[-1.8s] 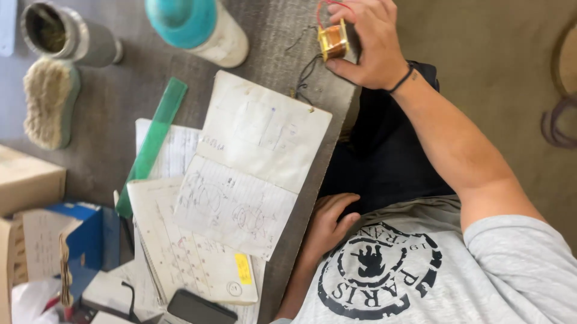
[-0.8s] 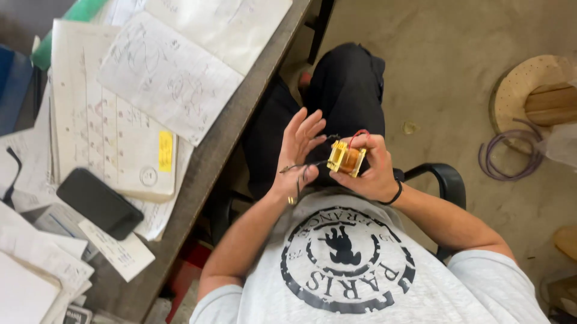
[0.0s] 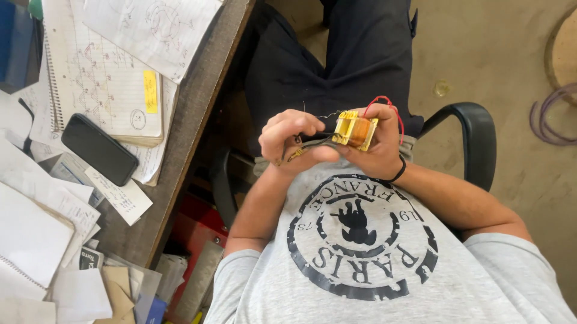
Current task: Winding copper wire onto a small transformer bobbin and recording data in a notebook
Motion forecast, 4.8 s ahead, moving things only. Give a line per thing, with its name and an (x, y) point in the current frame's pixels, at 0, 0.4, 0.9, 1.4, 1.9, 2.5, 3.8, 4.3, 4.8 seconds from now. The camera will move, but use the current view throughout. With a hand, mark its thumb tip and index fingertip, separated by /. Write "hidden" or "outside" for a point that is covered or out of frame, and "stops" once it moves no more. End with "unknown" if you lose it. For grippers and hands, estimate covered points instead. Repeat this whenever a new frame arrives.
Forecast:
yellow transformer bobbin with copper winding: (355, 131) (331, 160) (368, 124) (379, 119) (322, 160) (309, 153) (318, 154) (313, 145) (313, 168)
loose strand of copper wire: hidden hidden hidden hidden hidden (315, 179) (348, 122) (330, 156) (379, 106)
left hand: (340, 156)/(304, 123) (288, 101)/(310, 99) (302, 124)/(321, 86) (324, 174)/(311, 158) (323, 178)/(310, 144) (312, 171)/(297, 139) (321, 177)/(304, 150) (314, 161)/(297, 140) (309, 181)/(297, 160)
right hand: (337, 151)/(367, 117) (316, 178)/(336, 146) (347, 147)/(372, 107) (364, 135)/(385, 104) (325, 172)/(322, 141) (328, 181)/(326, 172) (415, 170)/(397, 150) (327, 159)/(335, 153) (387, 84)/(396, 90)

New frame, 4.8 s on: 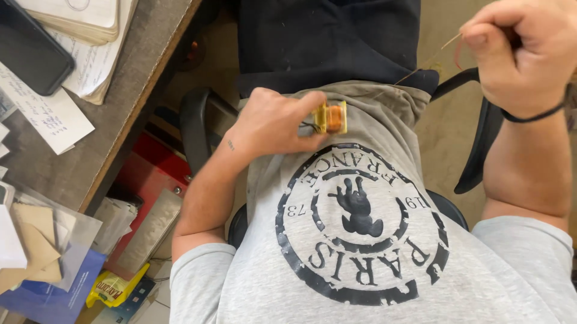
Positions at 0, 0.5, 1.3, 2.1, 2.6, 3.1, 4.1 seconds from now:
yellow transformer bobbin with copper winding: (332, 118) (330, 102) (322, 132) (304, 72) (334, 115) (308, 98) (329, 140)
loose strand of copper wire: (435, 55) (414, 61) (384, 69) (346, 127) (357, 112) (367, 99) (400, 65)
left hand: (323, 133)/(314, 104) (316, 116)/(310, 89) (313, 148)/(322, 119) (307, 93)/(295, 62) (321, 126)/(316, 101) (306, 113)/(304, 84) (319, 149)/(324, 122)
right hand: (468, 21)/(466, 36) (407, 137)/(376, 76) (405, 44)/(403, 61) (357, 143)/(387, 148) (386, 93)/(357, 75) (379, 96)/(387, 96) (420, 49)/(418, 48)

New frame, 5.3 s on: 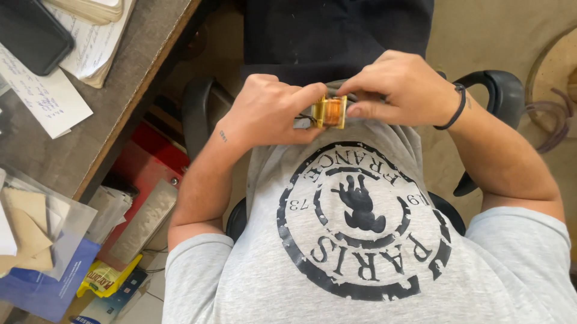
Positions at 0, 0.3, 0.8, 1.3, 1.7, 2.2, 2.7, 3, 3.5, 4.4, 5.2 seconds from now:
yellow transformer bobbin with copper winding: (331, 112) (311, 98) (330, 127) (321, 99) (328, 113) (323, 93) (331, 122) (329, 129) (326, 115) (329, 125) (329, 96)
loose strand of copper wire: (352, 101) (371, 95) (350, 115) (367, 125) (362, 133) (357, 144) (351, 124) (348, 113) (356, 92) (401, 62) hidden
left hand: (323, 121)/(314, 98) (304, 115)/(312, 85) (320, 144)/(321, 111) (319, 120)/(310, 88) (326, 125)/(310, 101) (325, 114)/(311, 83) (329, 134)/(321, 109) (328, 137)/(323, 116) (327, 127)/(308, 103) (326, 137)/(317, 111) (320, 98)/(314, 81)
right hand: (348, 113)/(342, 93) (389, 92)/(399, 93) (346, 131)/(330, 98) (383, 137)/(392, 134) (404, 56)/(406, 10) (370, 163)/(372, 159) (372, 111)/(350, 87) (348, 118)/(344, 112) (368, 81)/(367, 77) (402, 51)/(409, 10) (336, 116)/(326, 75)

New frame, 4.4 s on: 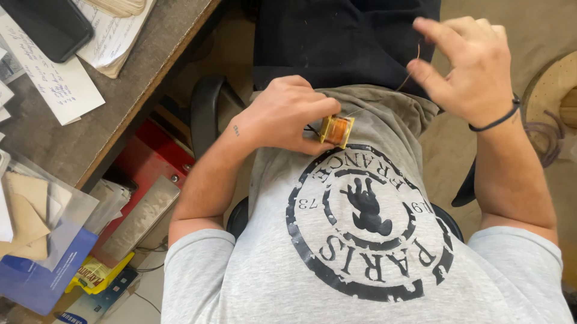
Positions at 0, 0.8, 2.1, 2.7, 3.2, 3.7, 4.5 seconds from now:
yellow transformer bobbin with copper winding: (336, 131) (338, 103) (329, 89) (339, 128) (346, 109) (343, 133) (337, 140)
loose strand of copper wire: (408, 75) hidden hidden (403, 75) (362, 104) (435, 95) (430, 89)
left hand: (333, 143)/(326, 116) (329, 104)/(325, 87) (322, 93)/(316, 79) (336, 138)/(333, 108) (353, 123)/(334, 96) (347, 142)/(330, 122) (339, 152)/(329, 124)
right hand: (410, 64)/(418, 26) (345, 122)/(338, 82) (430, 166)/(399, 91) (411, 65)/(417, 67) (364, 116)/(364, 101) (442, 68)/(434, 46) (439, 59)/(437, 53)

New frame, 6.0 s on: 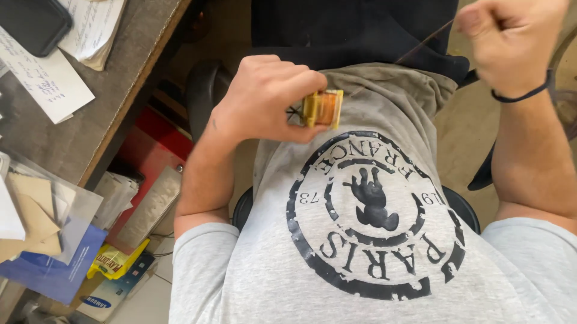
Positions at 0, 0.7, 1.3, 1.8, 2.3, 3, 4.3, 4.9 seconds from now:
yellow transformer bobbin with copper winding: (325, 109) (302, 69) (333, 83) (326, 104) (325, 70) (347, 94) (322, 115) (317, 81)
loose strand of copper wire: (424, 42) (357, 112) (355, 85) (439, 61) (355, 118) (365, 79) (433, 48) (354, 115)
left hand: (324, 118)/(314, 92) (314, 99)/(304, 58) (331, 91)/(320, 69) (322, 114)/(311, 93) (336, 89)/(314, 57) (349, 93)/(332, 79) (317, 128)/(310, 106) (326, 102)/(312, 68)
right hand: (448, 15)/(450, 35) (386, 112)/(389, 112) (360, 93)/(361, 85) (459, 27)/(462, 12) (367, 132)/(371, 131) (369, 82)/(363, 70) outside/(543, 32) (368, 124)/(372, 128)

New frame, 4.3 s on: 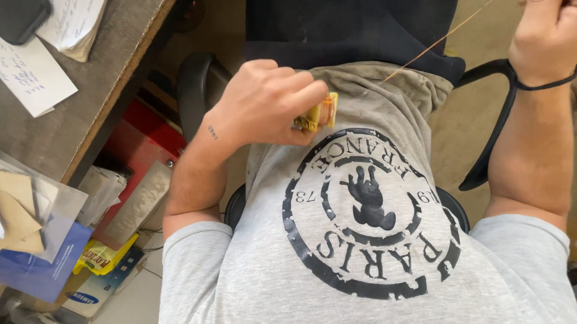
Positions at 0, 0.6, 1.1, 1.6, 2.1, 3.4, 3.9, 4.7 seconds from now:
yellow transformer bobbin with copper winding: (321, 112) (317, 76) (316, 94) (318, 69) (317, 88) (336, 97) (332, 114) (351, 84)
loose strand of copper wire: (433, 45) (354, 113) (418, 42) (350, 111) (399, 34) (433, 12) (406, 46) (426, 48)
left hand: (315, 125)/(309, 102) (326, 98)/(312, 62) (320, 112)/(303, 83) (324, 86)/(307, 57) (319, 102)/(302, 76) (337, 109)/(330, 79) (328, 124)/(326, 97) (355, 105)/(363, 62)
right hand: outside/(543, 33) (368, 122)/(372, 126) (463, 7)/(467, 12) (360, 119)/(365, 119) (443, 37)/(469, 3) (361, 90)/(348, 70) outside (348, 111)/(359, 54)

